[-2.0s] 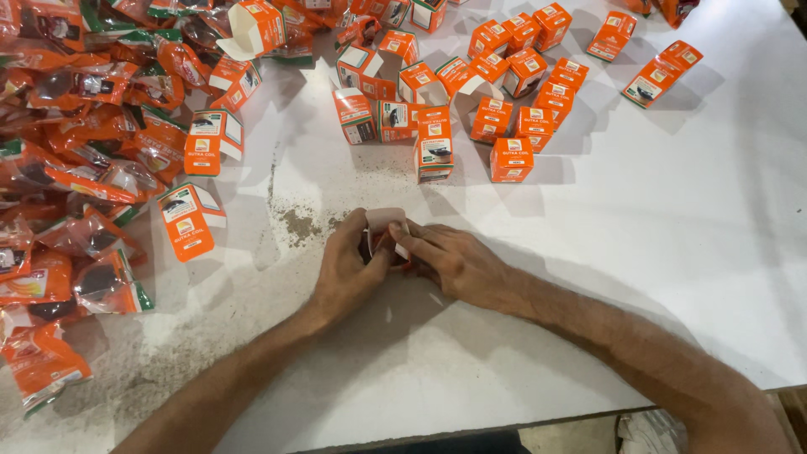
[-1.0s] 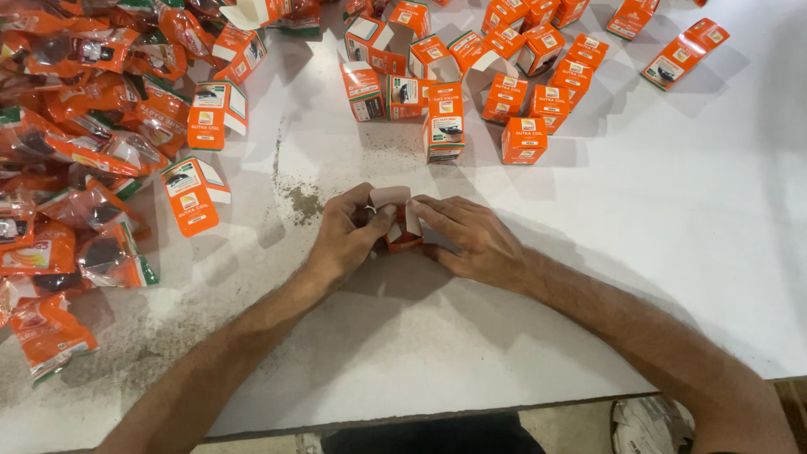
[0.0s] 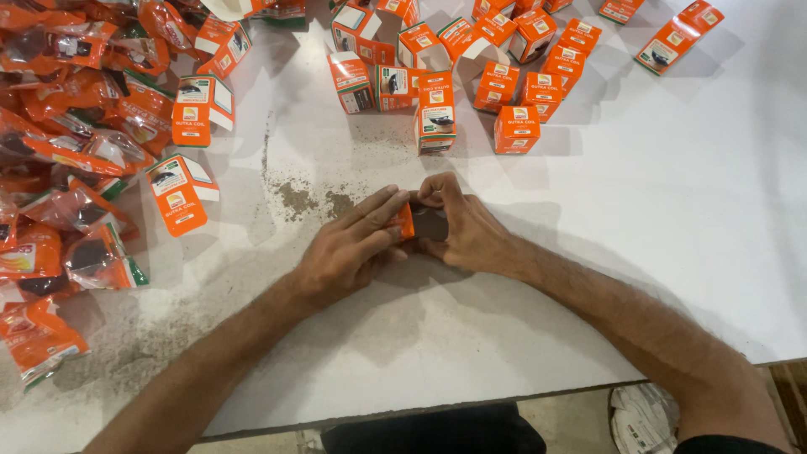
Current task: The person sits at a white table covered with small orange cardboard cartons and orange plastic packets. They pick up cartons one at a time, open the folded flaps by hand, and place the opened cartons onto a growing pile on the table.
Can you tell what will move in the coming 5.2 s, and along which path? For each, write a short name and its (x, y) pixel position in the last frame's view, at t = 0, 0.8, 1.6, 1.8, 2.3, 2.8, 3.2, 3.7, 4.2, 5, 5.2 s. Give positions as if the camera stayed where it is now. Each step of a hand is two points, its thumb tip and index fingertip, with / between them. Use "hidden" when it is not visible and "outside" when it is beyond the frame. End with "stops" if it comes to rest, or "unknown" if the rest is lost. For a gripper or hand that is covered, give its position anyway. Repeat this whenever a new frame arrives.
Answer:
orange carton: (410, 223) (577, 109) stops
orange carton: (435, 113) (447, 115) (403, 209) (402, 209) (416, 206) (410, 210) (396, 207) (395, 206) (397, 207) (413, 205) (409, 200)
orange carton: (198, 110) (198, 110) (249, 109) (313, 98) stops
orange plastic packet: hidden hidden (200, 112) (244, 111) (403, 214) (408, 209) (398, 211) hidden hidden hidden hidden
left hand: (399, 246)/(393, 231) (391, 233)/(391, 203) (229, 129)/(204, 75) (260, 112)/(235, 85) (397, 236)/(406, 212) (400, 200)/(397, 180) (397, 199)/(401, 187) (392, 200)/(399, 192) (388, 197)/(401, 184) (406, 241)/(403, 217) (405, 229)/(405, 205)
right hand: (411, 246)/(426, 190) (418, 168)/(435, 131) (403, 238)/(401, 195) (404, 239)/(403, 200) (415, 240)/(414, 197) (413, 239)/(408, 192) (414, 238)/(414, 187) (436, 232)/(405, 196) (420, 232)/(413, 199) (423, 227)/(426, 178) (422, 225)/(411, 168)

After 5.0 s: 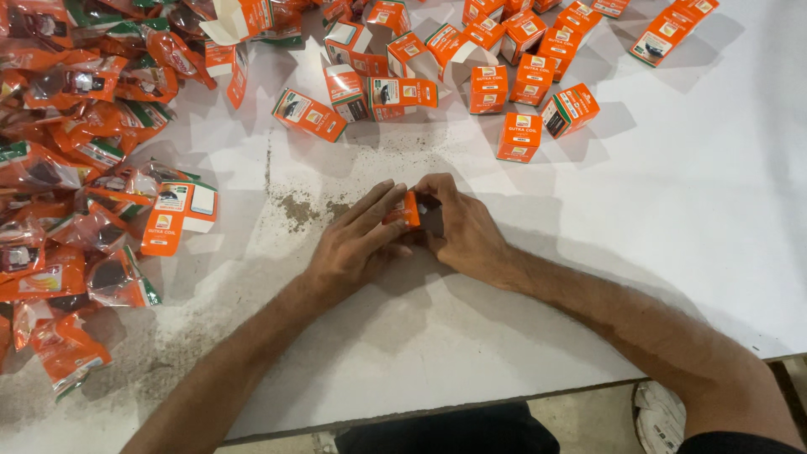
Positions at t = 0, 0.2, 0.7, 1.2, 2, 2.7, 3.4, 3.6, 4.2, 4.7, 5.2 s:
orange carton: (411, 212) (405, 210) (474, 105) stops
orange carton: (310, 115) (310, 115) (363, 145) (407, 224) (424, 218) (404, 210) (383, 204) (389, 201) (399, 205) (408, 203) (448, 144)
orange carton: (402, 96) (402, 96) (394, 121) (389, 126) stops
orange plastic packet: hidden hidden hidden hidden (401, 234) (398, 210) (383, 203) (386, 201) hidden hidden hidden
left hand: (406, 247)/(402, 224) (405, 236)/(402, 213) (323, 125)/(323, 113) (163, 150)/(126, 136) (386, 253)/(384, 249) (394, 208)/(367, 177) (389, 199)/(385, 189) (380, 214)/(394, 187) (395, 213)/(399, 187) (398, 221)/(394, 210) (319, 233)/(325, 184)
right hand: (423, 233)/(423, 185) (422, 231)/(407, 176) (414, 224)/(419, 152) (400, 250)/(395, 198) (415, 240)/(401, 198) (419, 236)/(405, 187) (429, 238)/(402, 188) (431, 243)/(403, 188) (425, 230)/(415, 200) (425, 227)/(421, 191) (446, 173)/(447, 120)

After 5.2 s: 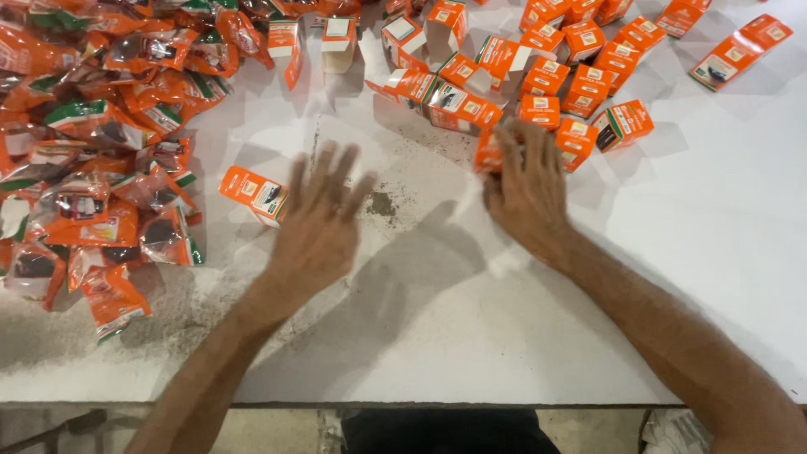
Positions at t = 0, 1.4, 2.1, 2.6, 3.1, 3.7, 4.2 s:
orange carton: (494, 149) (523, 136) stops
orange carton: (256, 193) (433, 221) (438, 213) (425, 204) (430, 209) (441, 212) (440, 205)
orange plastic packet: hidden (394, 228) (433, 218) (421, 210) hidden hidden hidden
left hand: (356, 221)/(369, 173) (404, 242)/(371, 246) (422, 217)/(426, 195) (419, 206)/(412, 200) (426, 210)/(426, 203) (430, 231)/(427, 215) (431, 246)/(428, 226)
right hand: (487, 177)/(497, 124) (442, 251)/(439, 222) (436, 250)/(428, 205) (442, 243)/(438, 195) (446, 244)/(433, 207) (455, 244)/(461, 212) (438, 239)/(438, 179)

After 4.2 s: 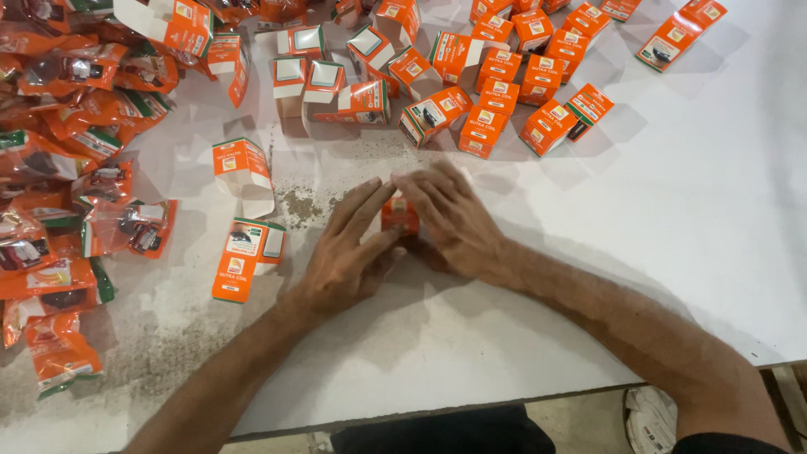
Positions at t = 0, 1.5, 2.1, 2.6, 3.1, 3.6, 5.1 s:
orange carton: (436, 115) (395, 221) (394, 231) (403, 214) (400, 222) (409, 220) (391, 216)
orange carton: (401, 212) (518, 102) stops
orange carton: (243, 173) (243, 173) (338, 149) (448, 139) stops
orange plastic packet: hidden hidden (306, 132) (329, 134) (347, 155) (400, 212) (389, 213)
left hand: (401, 250)/(395, 231) (142, 192)/(36, 176) (321, 149)/(286, 99) (343, 161)/(313, 106) (351, 180)/(335, 162) (397, 229)/(393, 197) (392, 224)/(381, 206)
right hand: (408, 242)/(400, 182) (400, 250)/(391, 202) (403, 259)/(390, 207) (413, 253)/(417, 182) (410, 250)/(415, 223) (414, 246)/(404, 194) (420, 246)/(396, 198)

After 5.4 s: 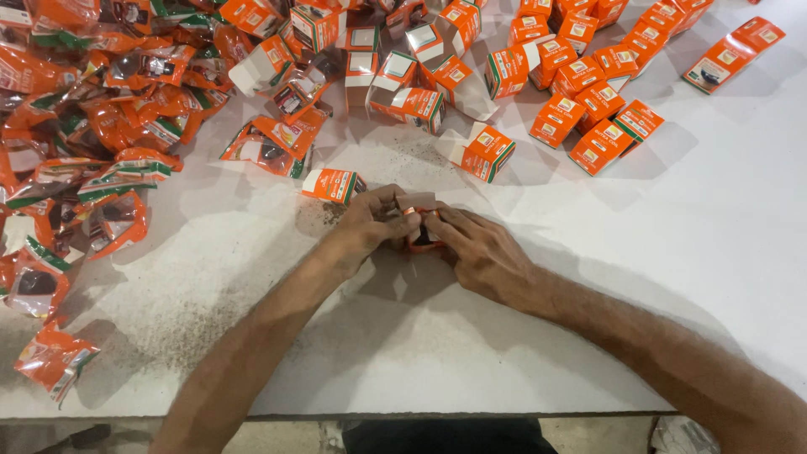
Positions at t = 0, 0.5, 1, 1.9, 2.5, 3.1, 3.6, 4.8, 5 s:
orange carton: (421, 224) (433, 229) (437, 229) (437, 229) hidden hidden hidden hidden hidden
orange carton: (483, 151) (483, 151) (483, 151) (483, 151) (483, 151) (484, 190) (462, 207) (442, 216) (437, 216)
orange plastic packet: (262, 150) (262, 150) (262, 150) (262, 150) (262, 150) (269, 133) (453, 237) (437, 216) (434, 219)
left hand: (419, 220)/(420, 215) (433, 257)/(430, 222) (427, 256)/(420, 243) (426, 255)/(420, 245) (315, 159)/(304, 139) (283, 132)/(252, 95) (444, 249)/(433, 238) (437, 228)/(432, 199) (439, 228)/(429, 210)
right hand: (443, 252)/(430, 216) (445, 255)/(453, 214) (448, 255)/(452, 211) (442, 258)/(438, 197) (491, 187)/(517, 127) (477, 215)/(493, 162) (466, 247)/(460, 208) (451, 257)/(453, 191) (451, 256)/(457, 190)

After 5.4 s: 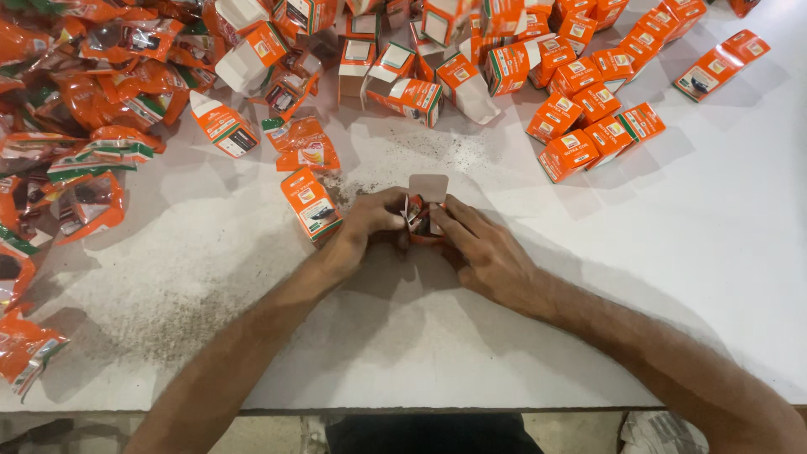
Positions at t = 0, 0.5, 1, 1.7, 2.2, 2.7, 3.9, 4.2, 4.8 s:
orange carton: (425, 214) (432, 218) (445, 223) hidden hidden hidden hidden hidden hidden
orange carton: (311, 206) (311, 206) (311, 206) (322, 213) (441, 206) (426, 236) (436, 223) (420, 219) (416, 222)
orange plastic packet: (303, 144) (303, 144) (303, 144) (303, 144) (303, 144) (335, 175) (419, 223) (415, 220) (410, 226)
left hand: (407, 220)/(424, 207) (423, 230)/(432, 200) (426, 239)/(428, 226) (376, 214)/(350, 164) (385, 198)/(380, 152) (337, 180)/(326, 151) (426, 237)/(419, 230) (418, 223)/(405, 199) (396, 228)/(416, 210)
right hand: (453, 255)/(436, 207) (447, 252)/(445, 210) (449, 255)/(458, 215) (432, 240)/(452, 181) (432, 239)/(446, 181) (425, 262)/(422, 215) (435, 257)/(434, 211) (432, 259)/(431, 210) (438, 259)/(423, 217)

